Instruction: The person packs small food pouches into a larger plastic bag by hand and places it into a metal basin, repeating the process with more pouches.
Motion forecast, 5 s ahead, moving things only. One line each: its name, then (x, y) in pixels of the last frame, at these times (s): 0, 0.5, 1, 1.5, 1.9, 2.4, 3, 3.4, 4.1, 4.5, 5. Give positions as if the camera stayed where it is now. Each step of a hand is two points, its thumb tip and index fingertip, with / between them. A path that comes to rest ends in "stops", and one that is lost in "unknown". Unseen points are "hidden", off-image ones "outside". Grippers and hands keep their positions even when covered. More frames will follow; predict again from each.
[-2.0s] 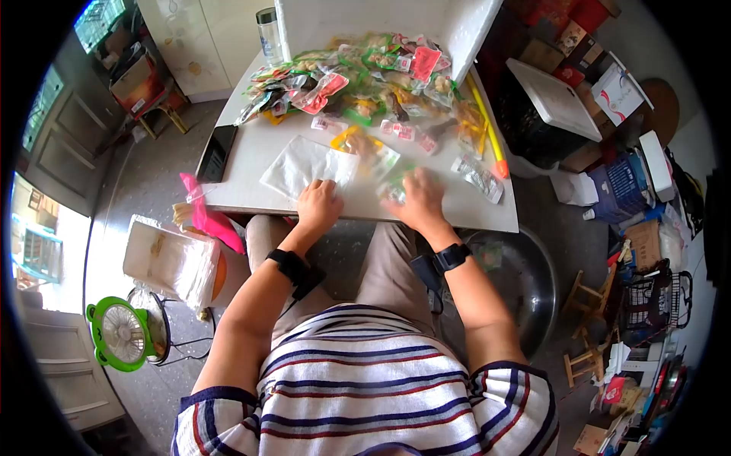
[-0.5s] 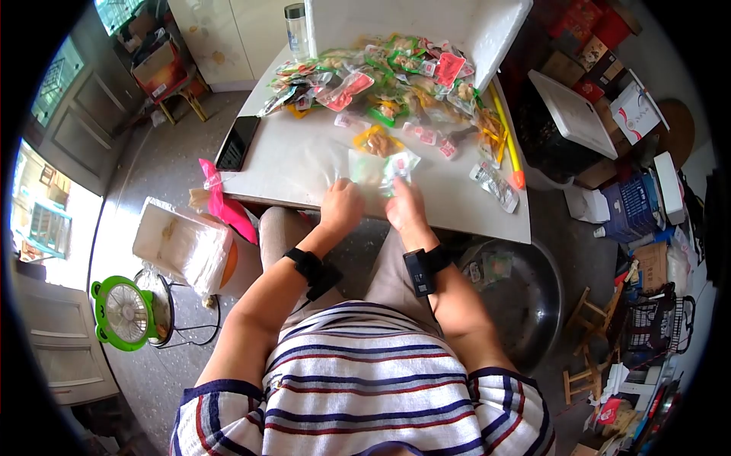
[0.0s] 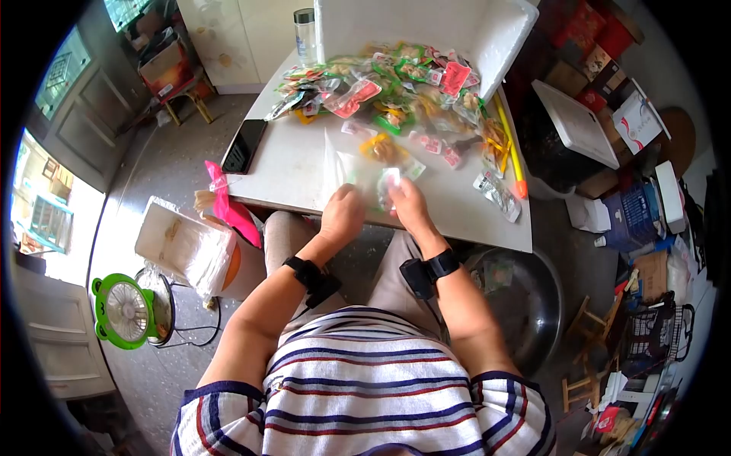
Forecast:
clear plastic bag: (352, 171) (343, 177) (337, 173) (323, 169) (324, 168) (326, 167) (324, 172) (319, 171) (325, 173) stops
green-edged food pouch: (370, 179) (348, 178) (337, 174) (321, 168) stops
green-edged food pouch: (391, 117) (391, 117) (391, 117) (391, 117) (391, 117) (387, 117) (387, 130) (374, 175) (403, 217) (406, 192) (387, 182)
left hand: (361, 203)/(360, 200) (350, 209)/(348, 202) (346, 206)/(345, 198) (346, 204)/(346, 196) (354, 206)/(348, 193) (353, 209)/(348, 194) (357, 206)/(347, 182) (367, 194)/(355, 176) (372, 216)/(375, 207) (363, 196)/(353, 195) (352, 196)/(349, 196)
right hand: (391, 190)/(388, 185) (370, 190)/(365, 185) (358, 183)/(356, 184) (356, 175)/(352, 177) (399, 134)/(400, 130) (396, 126)/(397, 122) (407, 124)/(407, 119) (391, 197)/(392, 185) (418, 216)/(413, 204) (415, 198)/(416, 185) (399, 189)/(398, 178)

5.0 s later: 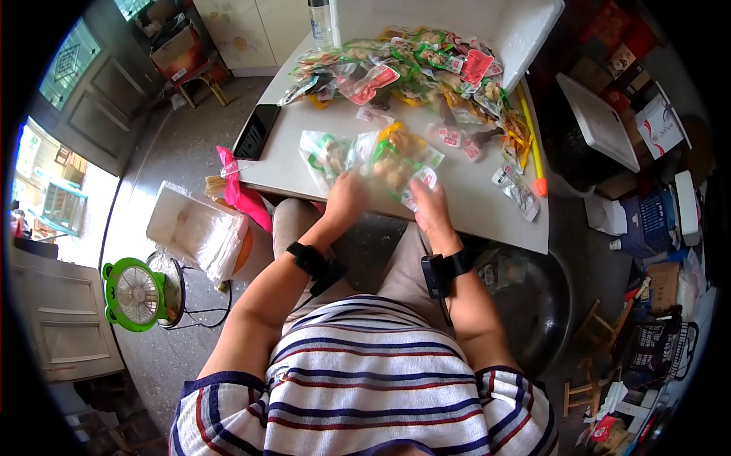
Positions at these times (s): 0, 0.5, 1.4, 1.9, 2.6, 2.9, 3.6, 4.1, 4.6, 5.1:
clear plastic bag: (338, 162) (345, 162) (329, 167) (331, 165) (375, 222) (465, 268) (504, 321) (550, 294) hidden hidden
green-edged food pouch: (330, 157) (331, 159) (328, 157) (329, 154) (356, 232) hidden hidden hidden hidden hidden
green-edged food pouch: (402, 173) (393, 180) (335, 176) (332, 170) (368, 237) hidden hidden hidden hidden hidden
left hand: (364, 186)/(362, 186) (368, 187)/(364, 188) (368, 214)/(364, 207) (348, 208)/(356, 195) (363, 190)/(367, 186) (406, 225)/(407, 225) (355, 256)/(355, 253) (347, 252)/(347, 249) (334, 227)/(334, 224) (219, 237)/(214, 235)
right hand: (414, 181)/(413, 169) (403, 181)/(402, 174) (362, 187)/(356, 190) (396, 183)/(390, 173) (424, 207)/(422, 184) (488, 266)/(494, 261) (511, 323)/(511, 325) (552, 296)/(552, 294) (501, 268)/(502, 265) (470, 238)/(472, 233)

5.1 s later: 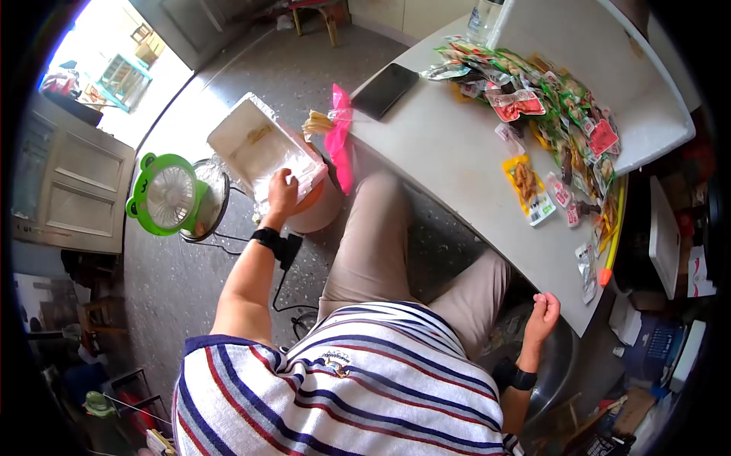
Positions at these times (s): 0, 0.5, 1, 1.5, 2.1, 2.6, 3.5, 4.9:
clear plastic bag: hidden hidden (282, 185) (281, 156) (452, 165) (475, 163) (486, 174) (496, 180)
yellow-edged food pouch: (528, 189) (528, 189) (528, 189) (528, 189) (528, 189) (526, 186) (537, 234) (493, 177)
left hand: (294, 178)/(289, 173) (279, 185)/(277, 182) (275, 181)/(272, 182) (267, 174)/(269, 176) (469, 199)/(471, 185) (483, 200)/(483, 192) (503, 205)/(498, 204) (503, 221)/(503, 219)
right hand: (542, 297)/(544, 294) (519, 276)/(521, 272) (513, 273)/(515, 268) (510, 258)/(513, 254) (477, 192)/(475, 192) (547, 213)/(558, 218) (560, 256)/(563, 251) (564, 218)/(563, 217)

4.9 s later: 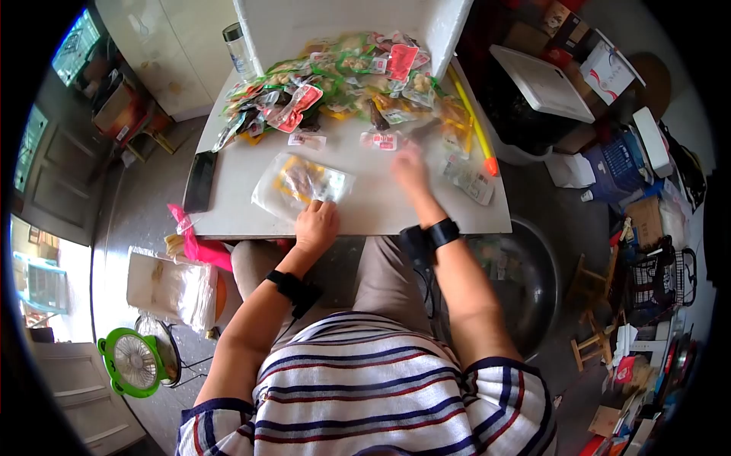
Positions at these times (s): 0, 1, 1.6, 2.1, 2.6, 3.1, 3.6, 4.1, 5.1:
yellow-edged food pouch: (311, 182) (309, 181) (302, 182) (301, 181) (295, 182) (297, 182) (307, 180) stops
yellow-edged food pouch: (456, 128) (424, 135) (367, 207) (363, 212) (323, 202) (291, 202) (287, 199) (284, 198) (279, 203)
yellow-edged food pouch: (453, 111) (453, 111) (453, 111) (453, 111) (453, 111) (453, 111) (448, 112) (447, 109) (353, 220)
left hand: (333, 212)/(332, 211) (332, 216)/(329, 213) (322, 207)/(321, 207) (323, 206)/(321, 204) (333, 212)/(330, 213) (330, 220)/(327, 219) (330, 221)/(326, 217) (329, 221)/(326, 216) (319, 214)/(318, 208)
right hand: (396, 160)/(396, 160) (451, 135)/(443, 126) (396, 199)/(389, 192) (386, 203)/(380, 197) (346, 191)/(344, 186) (332, 202)/(332, 204) (430, 131)/(436, 126) (452, 124)/(457, 121) (370, 200)/(370, 200)

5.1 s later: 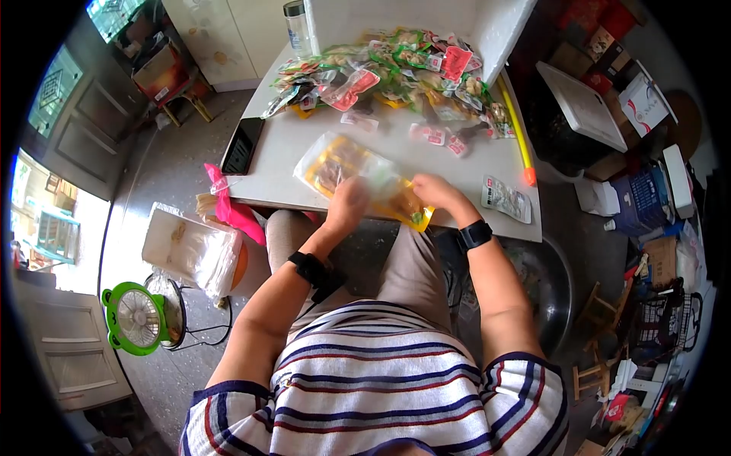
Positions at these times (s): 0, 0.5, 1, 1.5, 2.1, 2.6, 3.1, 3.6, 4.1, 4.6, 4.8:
clear plastic bag: (343, 169) (345, 170) (343, 171) (340, 170) (365, 174) (427, 259) (523, 297) (506, 320) (544, 309) (534, 307) (534, 307)
yellow-edged food pouch: (403, 201) (375, 185) (355, 177) (347, 168) hidden hidden hidden hidden hidden hidden hidden
left hand: (366, 192)/(364, 186) (373, 198)/(372, 194) (371, 202)/(374, 196) (360, 218)/(364, 204) (337, 155)/(337, 147) (410, 238)/(418, 234) (351, 263)/(351, 260) (347, 260)/(348, 256) (339, 256)/(341, 253) (337, 240)/(338, 237) (287, 229)/(289, 226)
right hand: (415, 188)/(415, 188) (388, 175)/(383, 179) (388, 180)/(387, 176) (399, 176)/(396, 167) (417, 158)/(413, 147) (458, 255)/(460, 248) (528, 300)/(528, 301) (519, 324)/(517, 326) (549, 300)/(549, 298) (509, 269)/(510, 266) (487, 242)/(488, 237)

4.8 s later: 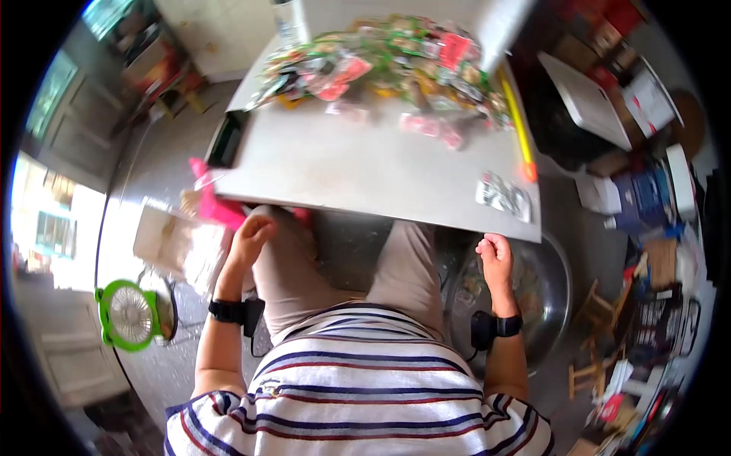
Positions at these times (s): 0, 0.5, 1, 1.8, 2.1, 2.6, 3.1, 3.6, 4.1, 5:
clear plastic bag: hidden hidden (198, 257) (173, 201) (291, 161) (327, 158) (326, 153) (321, 152) (322, 154) (328, 158)
red-labelled dark meat pouches: (457, 132) (457, 132) (457, 132) (457, 132) (457, 132) (457, 132) (469, 130) (416, 161) (425, 169) (364, 170)
left hand: (270, 226)/(272, 223) (195, 255)/(188, 249) (202, 261)/(200, 259) (175, 219)/(172, 230) (309, 192)/(303, 195) (329, 172)/(327, 179) (340, 183)/(339, 181) (341, 186)/(339, 180) (349, 186)/(344, 181) (353, 193)/(358, 175)
right hand: (482, 242)/(483, 237) (384, 200)/(386, 195) (380, 203)/(382, 198) (372, 195)/(372, 190) (330, 182)/(336, 179) (370, 173)/(367, 175) (444, 131)/(451, 128) (438, 172)/(454, 154) (439, 188)/(450, 179) (384, 182)/(397, 166)

